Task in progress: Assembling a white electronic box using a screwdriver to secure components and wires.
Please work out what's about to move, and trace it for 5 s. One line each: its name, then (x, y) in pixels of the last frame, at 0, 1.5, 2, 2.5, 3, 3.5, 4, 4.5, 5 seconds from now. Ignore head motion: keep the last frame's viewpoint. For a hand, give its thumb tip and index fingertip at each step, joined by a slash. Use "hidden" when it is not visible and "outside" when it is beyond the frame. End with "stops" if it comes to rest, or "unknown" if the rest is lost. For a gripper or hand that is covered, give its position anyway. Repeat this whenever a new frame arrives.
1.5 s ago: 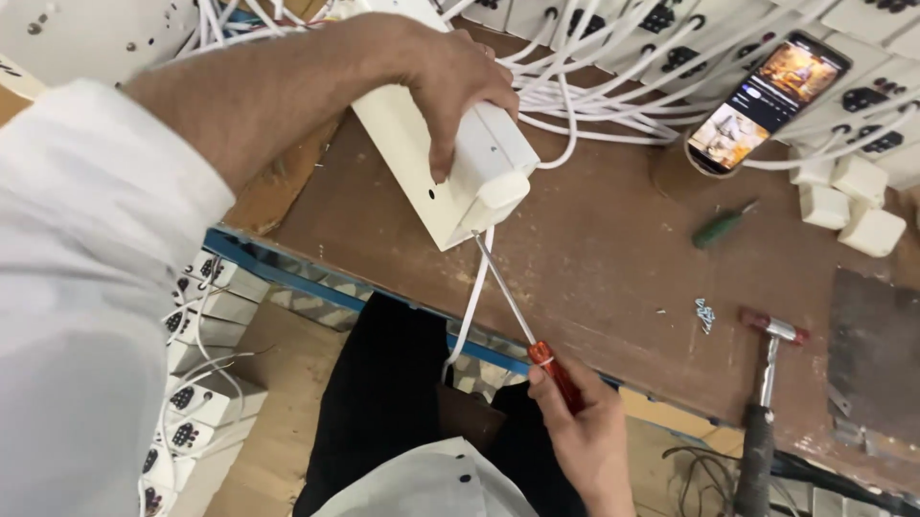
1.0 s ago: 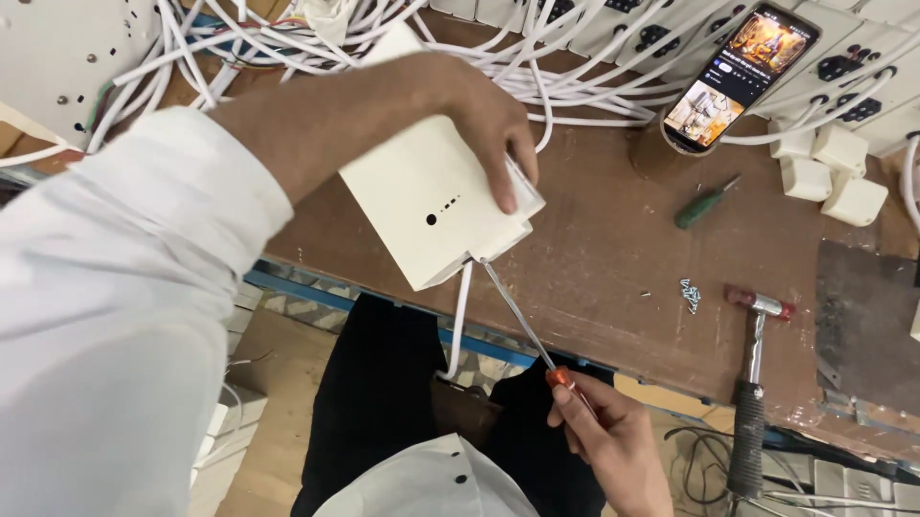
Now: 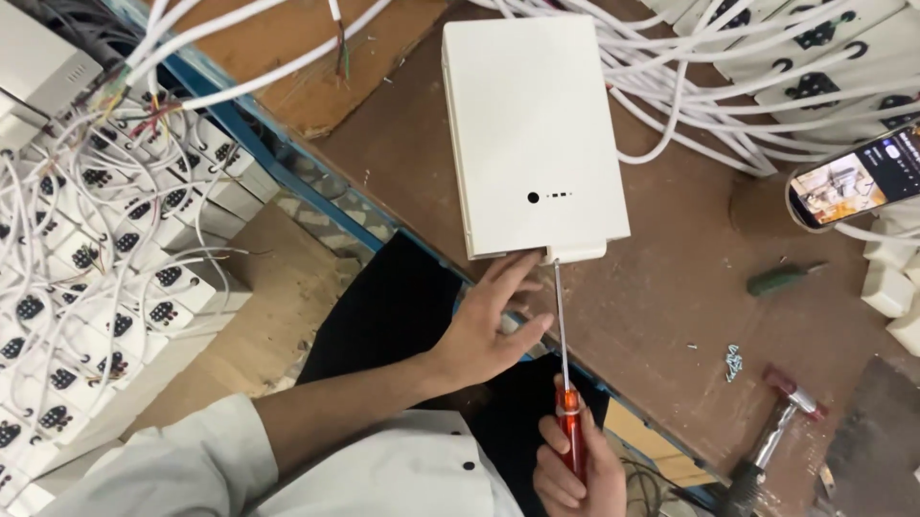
left hand: (546, 326)/(537, 256) (537, 326)/(549, 293) (538, 328)/(551, 297) (533, 323)/(546, 293) (533, 322)/(547, 293) stops
right hand: (590, 416)/(563, 380) (571, 418)/(570, 394) (633, 430)/(576, 400) (562, 421)/(589, 397) (603, 416)/(566, 392) (568, 412)/(590, 392) (584, 416)/(582, 400) (630, 417)/(582, 400) (582, 412)/(590, 392)

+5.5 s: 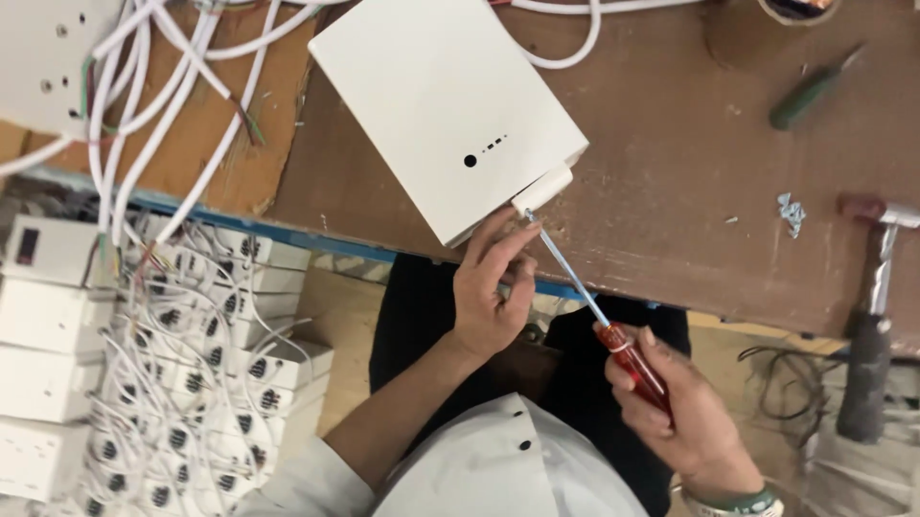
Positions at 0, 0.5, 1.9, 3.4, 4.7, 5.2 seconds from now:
red-handled screwdriver: (601, 317) (626, 302) (630, 291) (609, 285) (615, 299) (630, 316)
small silver screw: (529, 214) (535, 206) (533, 197) (518, 188) (518, 191) (537, 211)
left hand: (524, 264)/(536, 229) (532, 259)/(517, 221) (529, 220)/(518, 195) (547, 214)/(548, 218) (549, 223)/(564, 216) (528, 206)/(546, 202)
right hand: (653, 335)/(606, 336) (634, 336)/(659, 301) (633, 318)/(652, 290) (624, 319)/(638, 288) (634, 338)/(643, 305) (656, 354)/(656, 322)

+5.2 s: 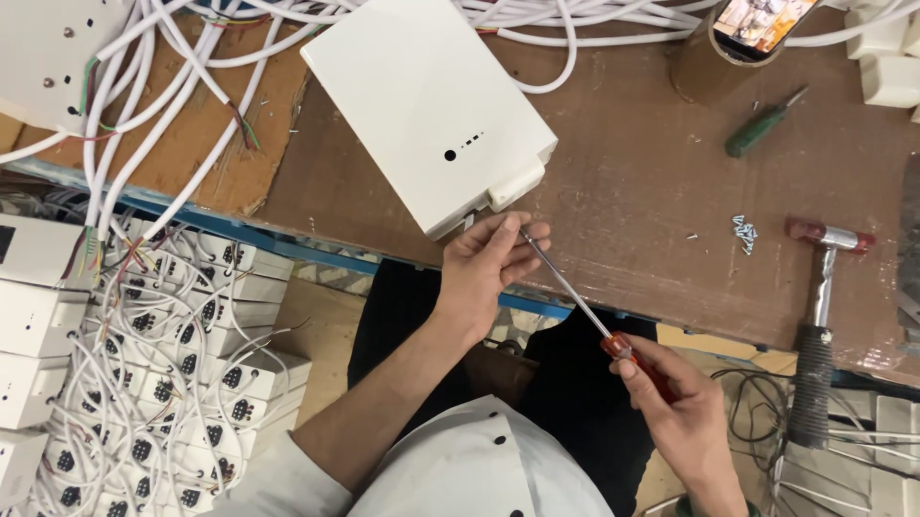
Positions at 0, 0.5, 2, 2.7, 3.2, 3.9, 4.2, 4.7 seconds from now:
red-handled screwdriver: (602, 330) (614, 332) (703, 310) (688, 318) (678, 316) (714, 362) (726, 370) (675, 331)
small silver screw: (519, 227) (527, 220) hidden hidden hidden (645, 129) stops
small silver screw: (691, 236) (691, 236) (691, 236) (691, 236) (691, 236) (691, 236) (652, 239) (589, 244)
left hand: (511, 221)/(528, 219) (520, 230)/(542, 216) (267, 158)/(259, 151) (402, 182)/(403, 170) (573, 276)/(576, 267) (677, 193)/(683, 174) (708, 245)/(701, 243) (601, 243)/(598, 248)
right hand: (625, 366)/(626, 338) (642, 370)/(634, 341) (663, 322)/(673, 319) (651, 326)/(661, 323) (642, 325)/(651, 319) (682, 370)/(680, 361) (694, 377)/(693, 368) (650, 376)/(681, 333)

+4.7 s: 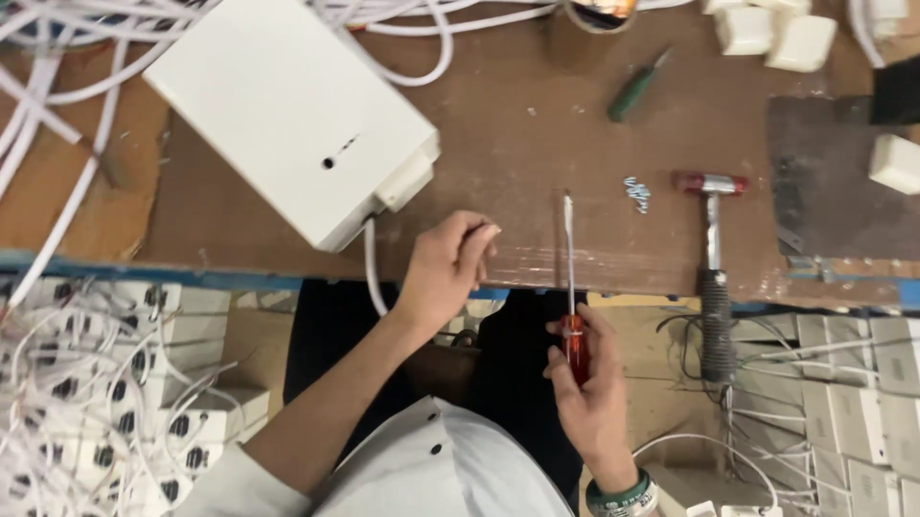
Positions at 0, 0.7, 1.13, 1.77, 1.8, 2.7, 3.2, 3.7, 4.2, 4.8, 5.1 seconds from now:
red-handled screwdriver: (572, 304) (496, 339) (496, 341) (491, 341) (490, 341) (484, 334) (484, 319) (490, 301) (489, 292) (489, 286) (485, 282)
small silver screw: (497, 229) (402, 254) (398, 254) (399, 267) (400, 267) (405, 236) (419, 206) (424, 191) (425, 194) (431, 190) (434, 190)
left hand: (490, 231)/(491, 236) (363, 250)/(376, 270) (359, 255)/(370, 268) (361, 266)/(354, 259) (360, 265)/(356, 258) (371, 258)/(391, 246) (392, 239)/(404, 226) (398, 241)/(377, 196) stops
right hand: (555, 352)/(578, 306) (514, 370)/(518, 332) (513, 371)/(517, 333) (504, 370)/(512, 333) (503, 370)/(510, 333) (497, 363)/(502, 329) (495, 346)/(500, 316) (502, 331)/(508, 297) (500, 321)/(509, 287) (503, 313)/(508, 282) (497, 308)/(502, 279)

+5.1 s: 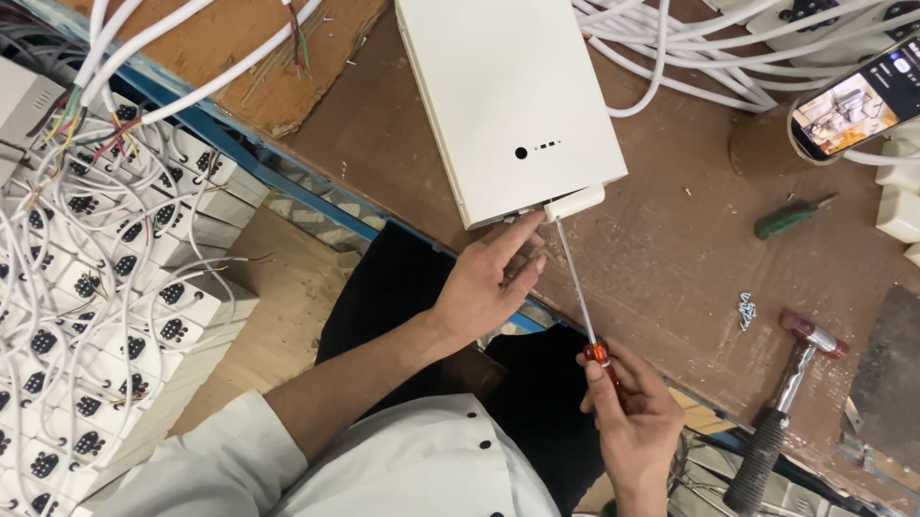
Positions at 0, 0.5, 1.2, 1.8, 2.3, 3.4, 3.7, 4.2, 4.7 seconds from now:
left hand: (543, 268)/(545, 211) (542, 268)/(543, 210) (540, 264)/(544, 211) (542, 271)/(542, 207) (551, 272)/(553, 244) (567, 272)/(572, 279) (566, 271)/(574, 277) (572, 282)/(571, 292) (566, 281)/(588, 277)
right hand: (596, 368)/(606, 341) (595, 368)/(615, 342) (598, 362)/(626, 340) (622, 359)/(592, 345) (617, 355)/(587, 351) (581, 370)/(613, 353) (606, 374)/(572, 377) (579, 398)/(611, 369) (634, 372)/(602, 392)

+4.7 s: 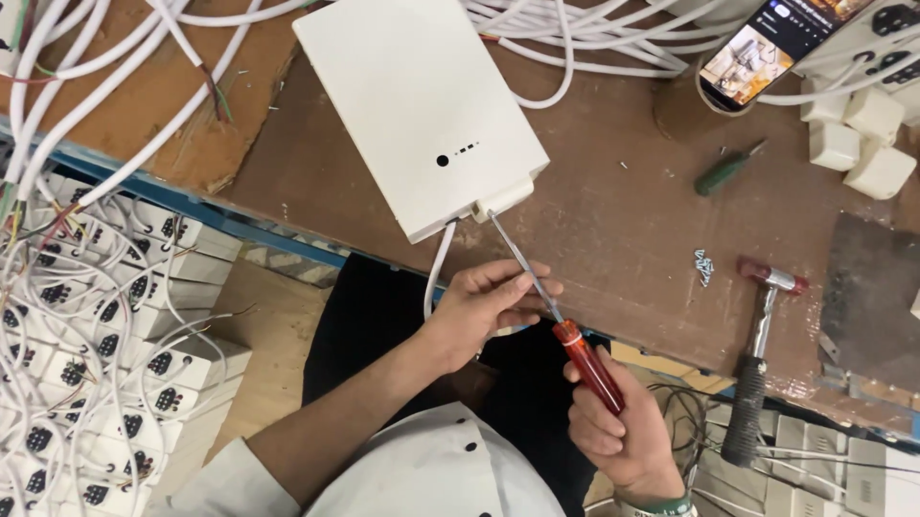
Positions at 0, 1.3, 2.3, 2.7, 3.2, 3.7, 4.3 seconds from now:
red-handled screwdriver: (561, 319) (564, 335) (553, 329) (553, 325) (551, 324) (537, 326) (530, 320)
small silver screw: (490, 214) (500, 230) (496, 218) (491, 217) (493, 214) (482, 219) (475, 213)
left hand: (522, 279)/(543, 271) (533, 294)/(541, 297) (539, 288)/(544, 296) (536, 285)/(537, 293) (517, 267)/(517, 265) (434, 20)/outside (419, 22)/outside
right hand: (607, 352)/(579, 379) (575, 387)/(592, 367) (578, 373)/(556, 378) (560, 369)/(583, 347) (587, 353)/(555, 374) (560, 353)/(545, 349) (558, 330)/(536, 340)

